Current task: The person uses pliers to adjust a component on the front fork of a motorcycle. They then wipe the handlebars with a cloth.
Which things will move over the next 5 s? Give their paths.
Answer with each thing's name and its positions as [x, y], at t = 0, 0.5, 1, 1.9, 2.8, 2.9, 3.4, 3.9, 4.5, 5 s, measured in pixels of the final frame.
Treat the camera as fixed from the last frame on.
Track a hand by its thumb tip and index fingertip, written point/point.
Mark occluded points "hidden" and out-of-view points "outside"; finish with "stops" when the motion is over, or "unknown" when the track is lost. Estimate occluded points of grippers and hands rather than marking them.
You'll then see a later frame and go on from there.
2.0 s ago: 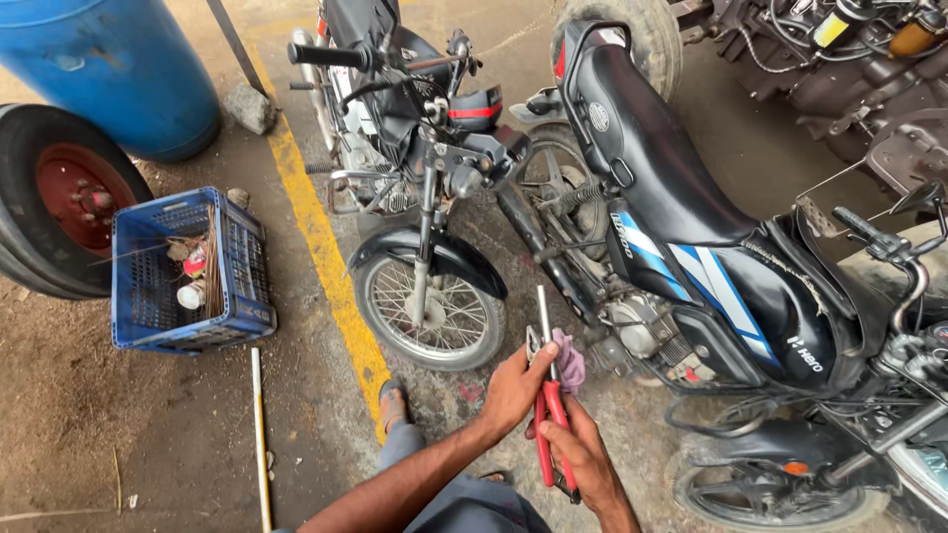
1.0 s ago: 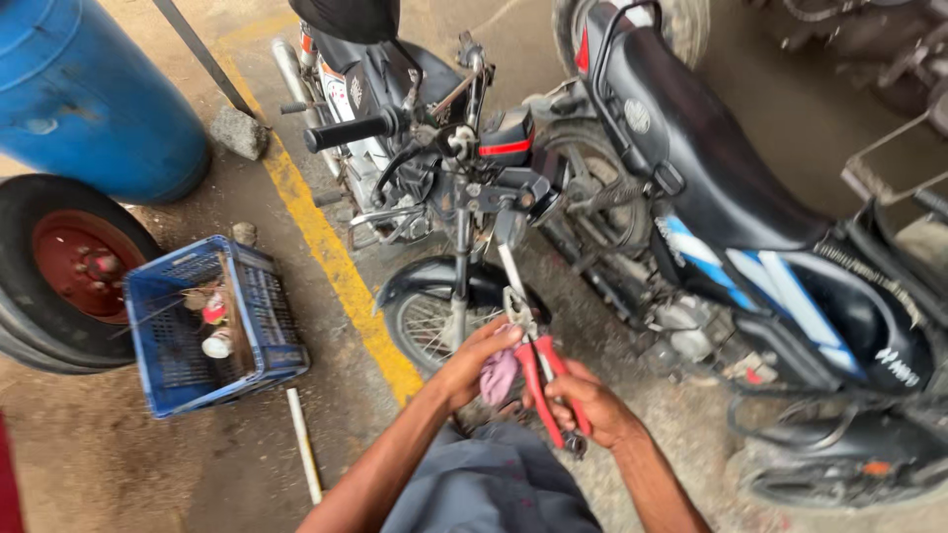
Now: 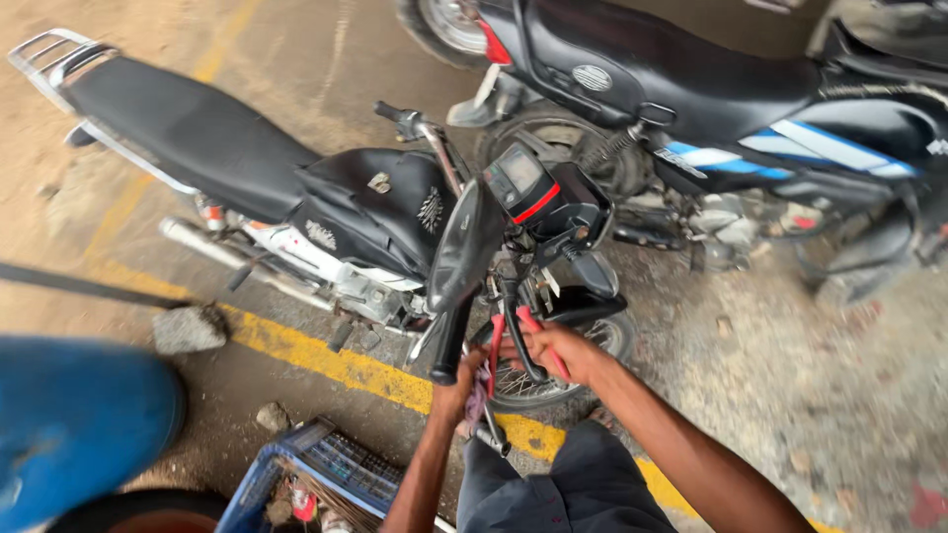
red-handled pliers: [514, 327] [528, 290] [529, 274] [523, 280] [513, 288] [515, 289] [523, 281] [531, 280] [490, 361] [414, 376]
long metal socket wrench: [478, 397] [489, 375] [496, 380] [512, 388] [442, 374] [434, 373] [436, 397] [453, 389] [448, 335] [280, 378]
pink cloth: [477, 400] [489, 380] [500, 361] [509, 365] [462, 386] [435, 385] [450, 369] [467, 362] [369, 383] [294, 399]
left hand: [482, 353]/[488, 352] [487, 321]/[491, 330] [503, 326]/[507, 342] [505, 313]/[509, 333] [481, 349]/[481, 362] [467, 347]/[467, 359] [453, 353]/[449, 351] [451, 346]/[443, 334] [464, 313]/[452, 298] [274, 342]/[297, 363]
right hand: [531, 349]/[499, 326] [529, 302]/[515, 290] [536, 279]/[513, 287] [548, 300]/[509, 289] [538, 309]/[498, 294] [539, 306]/[499, 293] [555, 292]/[511, 291] [531, 312]/[499, 293] [499, 388]/[475, 366] [410, 394]/[401, 381]

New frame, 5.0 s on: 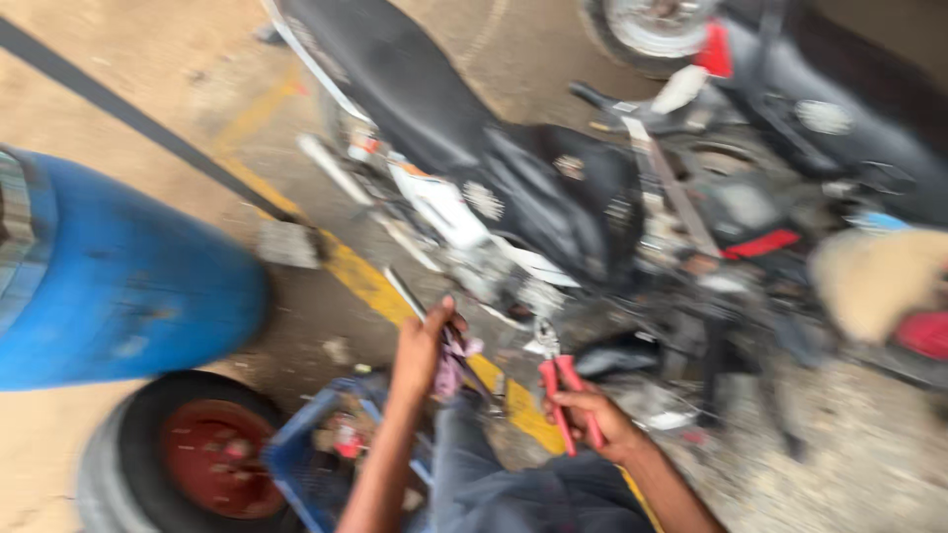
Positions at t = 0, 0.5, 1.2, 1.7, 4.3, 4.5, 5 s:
red-handled pliers: [560, 378] [313, 227] outside outside hidden outside outside
long metal socket wrench: [441, 338] [218, 269] [282, 31] outside hidden outside outside
pink cloth: [450, 364] [237, 276] [233, 21] outside hidden outside outside
left hand: [448, 300]/[459, 327] [190, 243]/[226, 248] [226, 32]/[232, 10] outside outside outside outside
right hand: [555, 397]/[539, 378] [309, 247]/[301, 235] outside outside unknown

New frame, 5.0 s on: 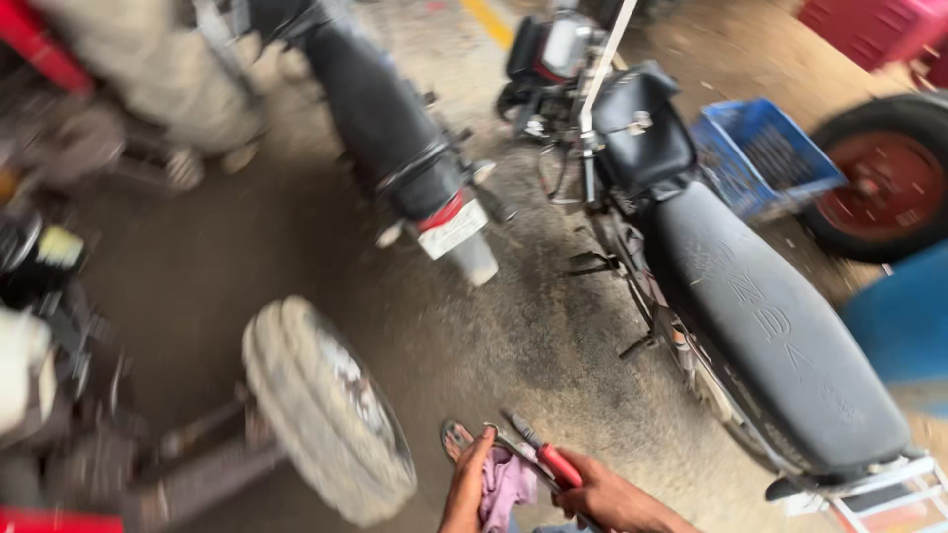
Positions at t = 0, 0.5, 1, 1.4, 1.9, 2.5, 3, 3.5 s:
red-handled pliers: [547, 456] [507, 288] [590, 150] [649, 92] [626, 118] [641, 78] stops
long metal socket wrench: [539, 468] [522, 281] [586, 156] [614, 139] [639, 124] [646, 130] stops
pink cloth: [505, 486] [524, 322] [567, 190] [570, 152] [568, 146] [656, 85] [629, 88] [663, 48]
left hand: [485, 430]/[501, 431] [522, 273]/[525, 285] [578, 140]/[581, 161] [576, 130]/[586, 132] [578, 127]/[585, 133] [646, 82]/[658, 94] [651, 127]/[645, 119] [644, 66]/[636, 44]
right hand: [557, 497]/[543, 457] [511, 325]/[522, 277] [583, 175]/[588, 158] [641, 121]/[664, 86] [620, 142]/[645, 113] [670, 67]/[660, 69] [651, 56]/[639, 53] [673, 44]/[669, 38]

